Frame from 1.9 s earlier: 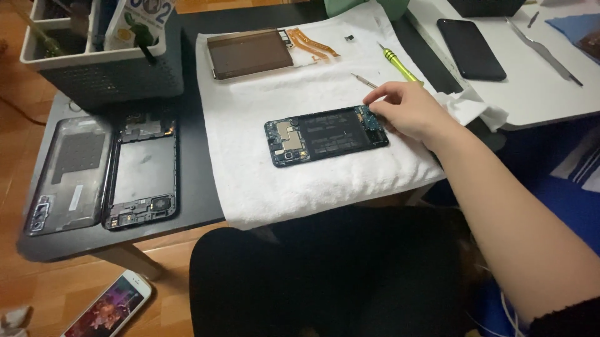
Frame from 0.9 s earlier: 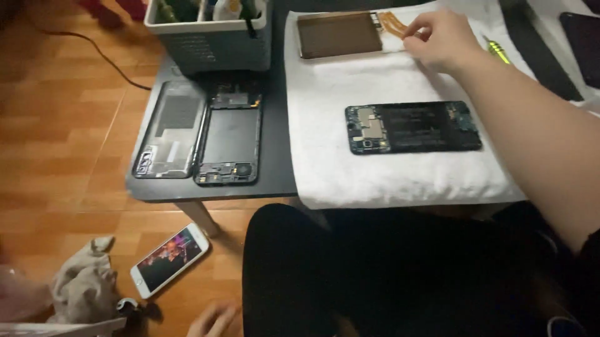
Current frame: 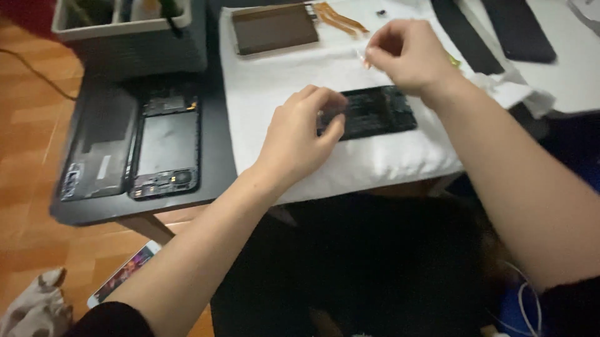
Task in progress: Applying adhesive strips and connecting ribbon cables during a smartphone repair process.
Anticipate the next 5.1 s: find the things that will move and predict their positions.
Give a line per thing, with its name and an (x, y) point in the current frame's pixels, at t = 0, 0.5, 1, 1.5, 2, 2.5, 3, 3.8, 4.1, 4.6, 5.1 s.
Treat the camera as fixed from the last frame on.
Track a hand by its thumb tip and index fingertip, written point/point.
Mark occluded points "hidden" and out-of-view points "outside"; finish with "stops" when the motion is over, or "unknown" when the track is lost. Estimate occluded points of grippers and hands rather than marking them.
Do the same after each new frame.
short silver and orange flex cable: (363, 58) (376, 111) (378, 112) (378, 109) (379, 111) (384, 108) (384, 106) (351, 108) (348, 108) (355, 107) (339, 112)
left hand: (339, 117)/(346, 107) (398, 130)/(393, 99) (394, 124)/(386, 103) (387, 124)/(381, 99) (384, 123)/(376, 92) (386, 121)/(386, 94) (396, 119)/(389, 101) (361, 126)/(346, 77) (363, 129)/(345, 82) (343, 125)/(351, 123) (302, 104)/(304, 89)
right hand: (369, 52)/(367, 56) (384, 113)/(388, 108) (388, 112)/(387, 106) (400, 104)/(402, 101) (407, 101)/(412, 103) (408, 101)/(386, 93) (406, 106)/(403, 106) (379, 106)/(375, 115) (360, 119)/(359, 130) (359, 99)/(356, 94) (330, 99)/(333, 97)

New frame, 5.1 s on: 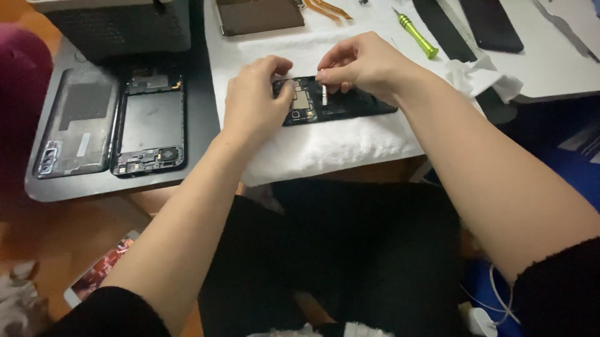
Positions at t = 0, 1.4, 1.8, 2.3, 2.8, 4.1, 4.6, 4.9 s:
short silver and orange flex cable: (324, 94) (315, 100) stops
left hand: (289, 82)/(291, 68) (288, 84)/(292, 80) (288, 83)/(292, 80) (288, 84)/(292, 81) (287, 85)/(293, 82) (288, 87)/(285, 82) stops
right hand: (316, 78)/(319, 77) (305, 85)/(313, 87) stops

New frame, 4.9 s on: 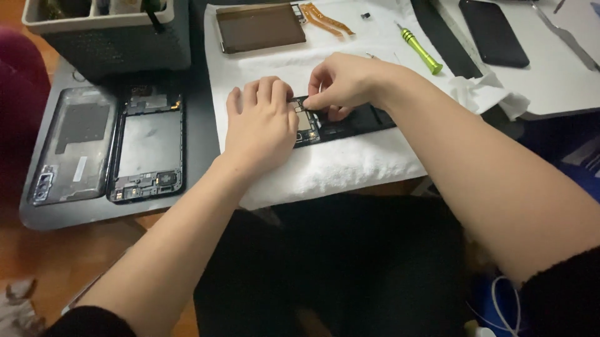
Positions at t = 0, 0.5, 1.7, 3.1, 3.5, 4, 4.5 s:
left hand: (288, 109)/(287, 100) (287, 109)/(286, 98) (287, 108)/(287, 99) (296, 129)/(289, 108) (302, 122)/(292, 105) stops
right hand: (304, 105)/(315, 107) (302, 106)/(321, 109) (300, 106)/(317, 106) (309, 92)/(317, 90) (350, 47)/(348, 48) (373, 33)/(369, 34) (368, 11)/(365, 11)

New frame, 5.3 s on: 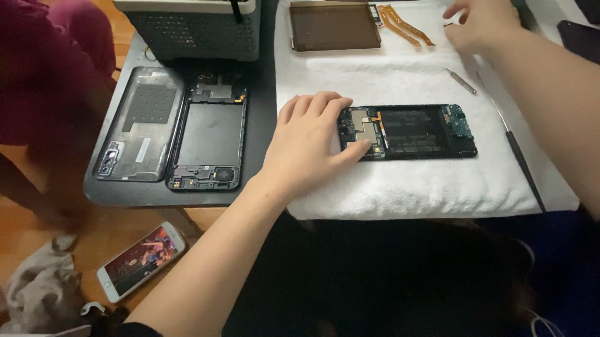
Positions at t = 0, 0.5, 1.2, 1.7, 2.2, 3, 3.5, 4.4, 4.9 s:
tiny black camera module: (448, 25) (452, 25) (442, 54) (426, 103) (517, 139) (546, 146) hidden hidden (458, 116)
crumpled white wipe: (581, 136) (581, 136) (581, 136) (581, 136) (589, 137) (525, 133) (515, 141) (528, 144) (562, 132)
left hand: (366, 140)/(350, 102) (367, 145)/(351, 104) (329, 107)/(338, 94) (410, 100)/(420, 114) (489, 138)/(490, 142) (527, 142)/(522, 142) (516, 148)/(520, 149) (529, 155)/(531, 154) (437, 115)/(442, 123)
right hand: (446, 28)/(446, 18) (449, 28)/(445, 29) (420, 21)/(421, 22) (416, 103)/(416, 98) outside (541, 145)/(542, 139) (524, 143)/(520, 136) (539, 141)/(528, 131) (587, 82)/(592, 66)

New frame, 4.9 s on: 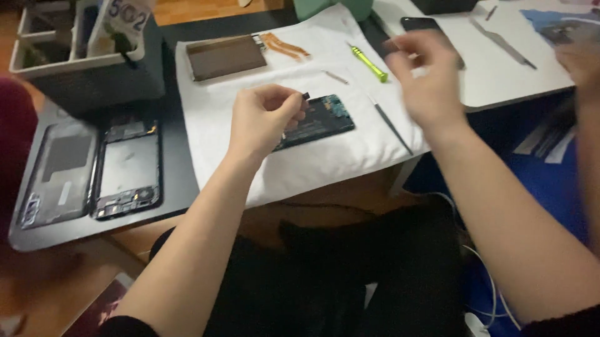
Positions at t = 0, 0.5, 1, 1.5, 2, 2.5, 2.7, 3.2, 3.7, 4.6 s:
tiny black camera module: (306, 95) (267, 95) (249, 131) (252, 130) hidden hidden hidden (250, 131) stops
crumpled white wipe: (405, 94) (425, 81) stops
left hand: (297, 100)/(305, 105) (267, 98)/(279, 107) (204, 119)/(218, 106) (241, 126)/(235, 109) (242, 129)/(237, 113) (243, 129)/(240, 117) stops
right hand: (391, 55)/(390, 44) (268, 102)/(265, 95) (253, 133)/(254, 132) (262, 128)/(252, 129) (268, 133)/(259, 137) (270, 136)/(258, 136) (271, 133)/(256, 136) (277, 134)/(251, 124) (276, 136)/(253, 133) (278, 143)/(254, 138)

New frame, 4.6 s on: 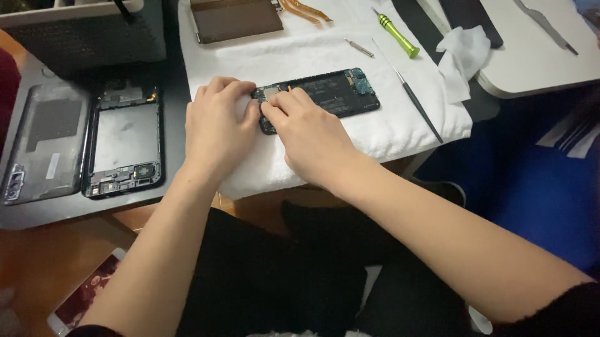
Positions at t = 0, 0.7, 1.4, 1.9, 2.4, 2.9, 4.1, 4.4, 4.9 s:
left hand: (253, 106)/(252, 91) (252, 106)/(252, 90) (254, 105)/(252, 89) (254, 106)/(253, 90) (254, 104)/(253, 89) (244, 102)/(255, 85) (243, 110)/(268, 105) (239, 111)/(269, 110) (247, 108)/(266, 104)
right hand: (297, 122)/(269, 115) (296, 121)/(265, 107) (290, 127)/(267, 113) (291, 126)/(268, 115) (293, 133)/(272, 114) (367, 112)/(340, 85) (420, 76)/(395, 70) (415, 81)/(391, 72) (412, 76)/(390, 69)

